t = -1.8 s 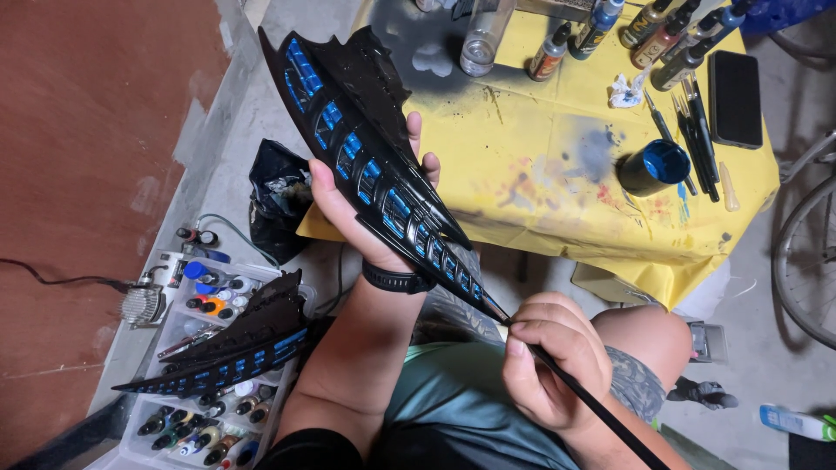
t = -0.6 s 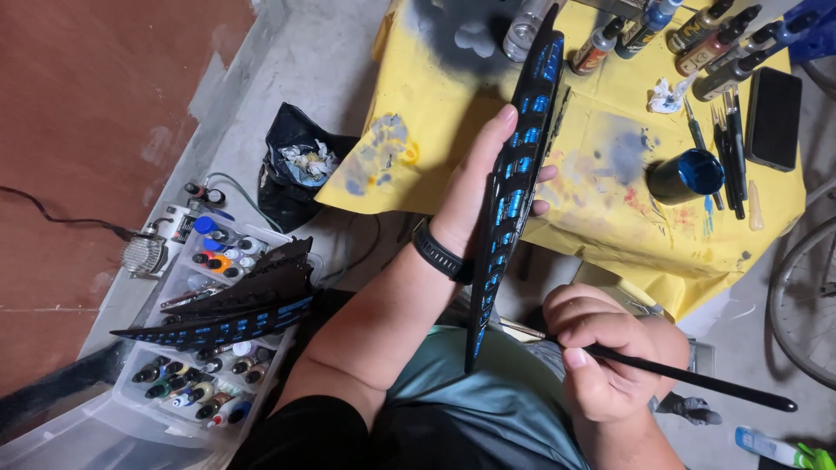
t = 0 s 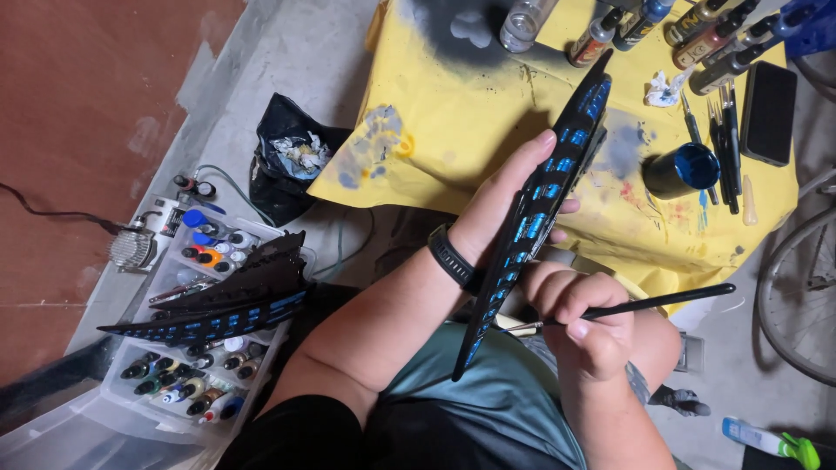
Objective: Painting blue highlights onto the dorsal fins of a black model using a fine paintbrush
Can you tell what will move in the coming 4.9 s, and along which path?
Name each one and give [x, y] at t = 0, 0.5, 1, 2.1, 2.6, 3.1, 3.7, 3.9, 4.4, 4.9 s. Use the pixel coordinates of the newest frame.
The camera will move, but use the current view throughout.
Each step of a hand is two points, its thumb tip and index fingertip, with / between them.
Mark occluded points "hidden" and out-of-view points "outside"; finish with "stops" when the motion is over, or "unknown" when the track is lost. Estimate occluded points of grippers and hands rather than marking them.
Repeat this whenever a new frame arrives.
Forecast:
right hand: [568, 331]/[562, 316] [555, 336]/[547, 323] [544, 334]/[540, 322] [543, 333]/[537, 322] [544, 330]/[540, 321] [546, 332]/[542, 322] [547, 330]/[543, 320] [543, 330]/[540, 321] [540, 332]/[536, 322] [548, 331]/[544, 319]

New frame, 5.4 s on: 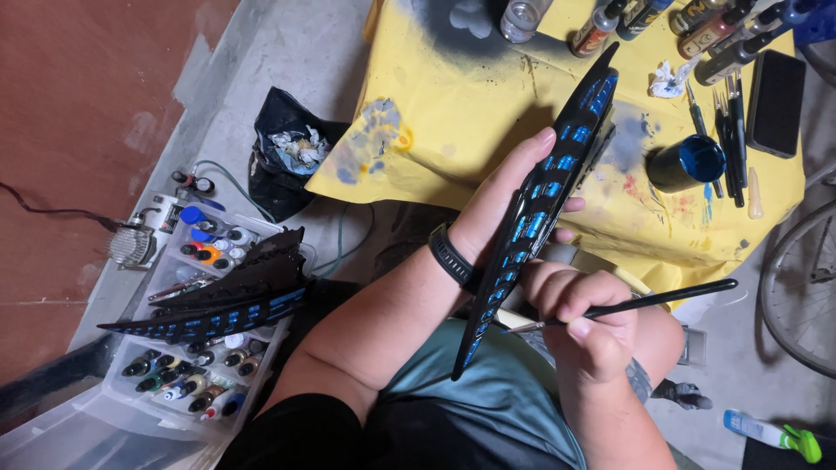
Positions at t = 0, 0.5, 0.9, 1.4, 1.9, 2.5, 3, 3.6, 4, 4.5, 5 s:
black model fin with blue highlights: [545, 197] [527, 143] [382, 123] [375, 135] [370, 183] [418, 225] [400, 307] [413, 328] [396, 295] [408, 264] [456, 290]
fine black paintbrush: [619, 307] [666, 331] [586, 320] [588, 294] [602, 281] [663, 289] [692, 299] [666, 277] [739, 302] [758, 314] [784, 331]
left hand: [567, 129]/[576, 165] [486, 107]/[569, 114] [336, 149]/[375, 53] [348, 192]/[363, 64] [286, 278]/[365, 73] [255, 211]/[403, 183] [392, 278]/[474, 295] [450, 285]/[529, 270] [404, 234]/[467, 195] [416, 197]/[481, 157] [469, 221]/[552, 170]
right hand: [569, 329]/[561, 316] [630, 336]/[623, 319] [525, 311]/[561, 277] [533, 280]/[560, 274] [545, 271]/[576, 259] [587, 273]/[618, 274] [643, 286]/[644, 283] [607, 277]/[625, 259] [684, 272]/[716, 284] [704, 287]/[744, 292] [807, 333]/[758, 290]

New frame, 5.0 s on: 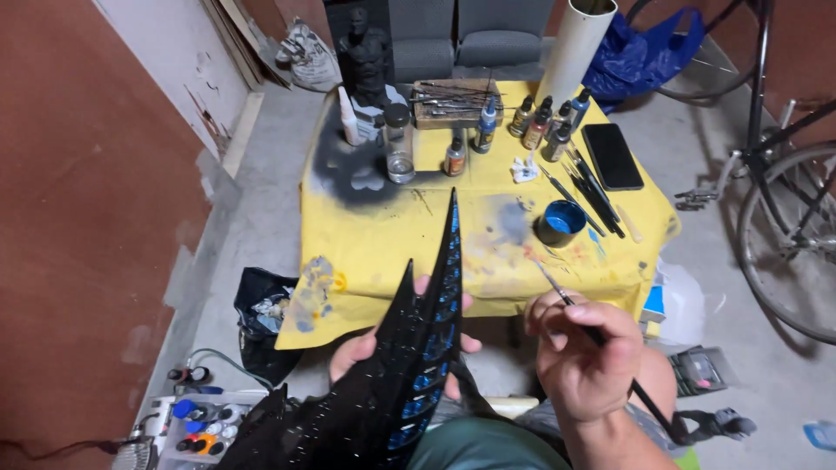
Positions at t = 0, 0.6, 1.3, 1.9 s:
black model fin with blue highlights: [385, 398] [419, 340] [420, 346] [422, 350]
fine black paintbrush: [604, 345] [550, 288] [532, 312] [539, 313]
left hand: [373, 339]/[433, 278] [384, 314]/[442, 262] [378, 334]/[451, 272] [385, 332]/[449, 267]
right hand: [618, 340]/[574, 320] [526, 272]/[526, 264] [493, 286]/[495, 274] [487, 275]/[489, 263]

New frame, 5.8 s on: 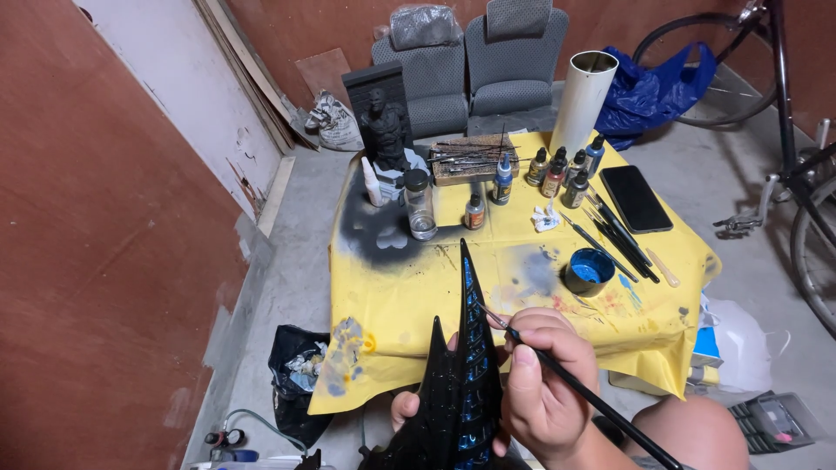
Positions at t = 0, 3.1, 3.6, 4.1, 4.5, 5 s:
black model fin with blue highlights: [457, 420] hidden hidden hidden [445, 408] [438, 379]
fine black paintbrush: [579, 388] [562, 316] [565, 318] [577, 322] [651, 312] [630, 265]
right hand: [525, 352]/[527, 340] [518, 293]/[515, 285] [521, 295]/[517, 288] [532, 300]/[525, 293] [611, 287]/[606, 284] [615, 267]/[614, 264]

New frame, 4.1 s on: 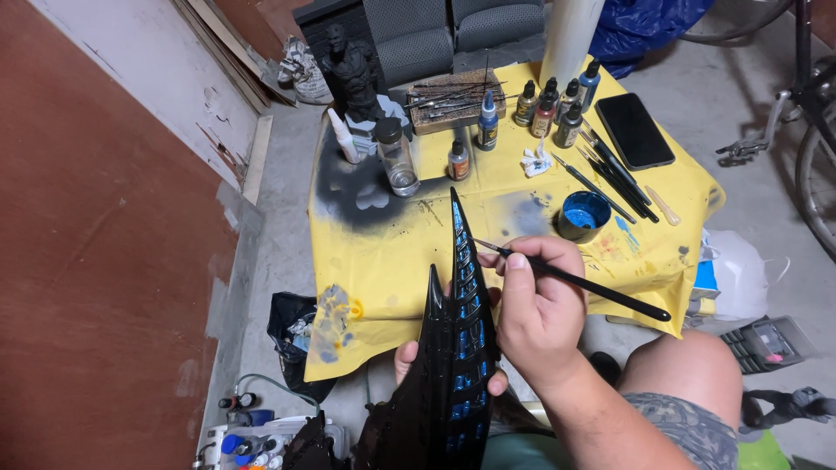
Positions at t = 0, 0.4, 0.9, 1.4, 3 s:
black model fin with blue highlights: hidden [436, 374] [428, 345] [430, 343] hidden
fine black paintbrush: [572, 278] [654, 260] [631, 206] [616, 201] [557, 293]
right hand: [522, 257]/[515, 249] [611, 234]/[605, 232] [615, 209]/[614, 206] [599, 205]/[600, 199] [501, 271]/[501, 267]

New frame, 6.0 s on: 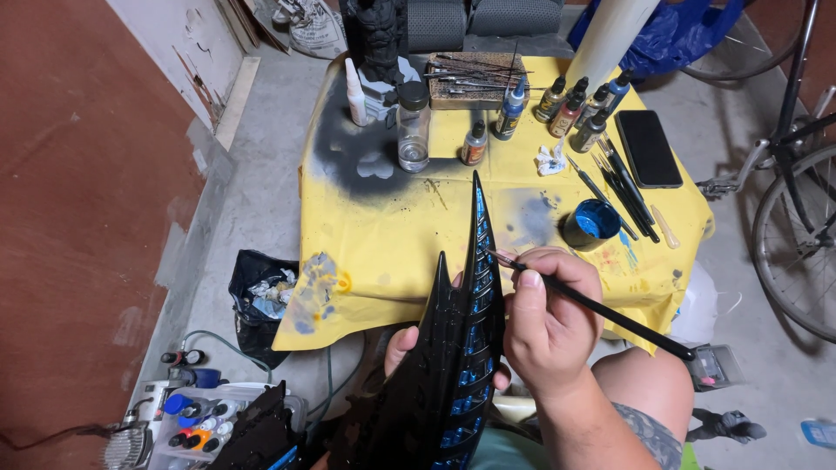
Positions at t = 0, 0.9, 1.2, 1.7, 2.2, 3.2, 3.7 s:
fine black paintbrush: [592, 304] [655, 294] [654, 287] stops
right hand: [533, 274]/[534, 268] [598, 281]/[584, 287] [594, 278]/[581, 284] [587, 274]/[575, 279] stops

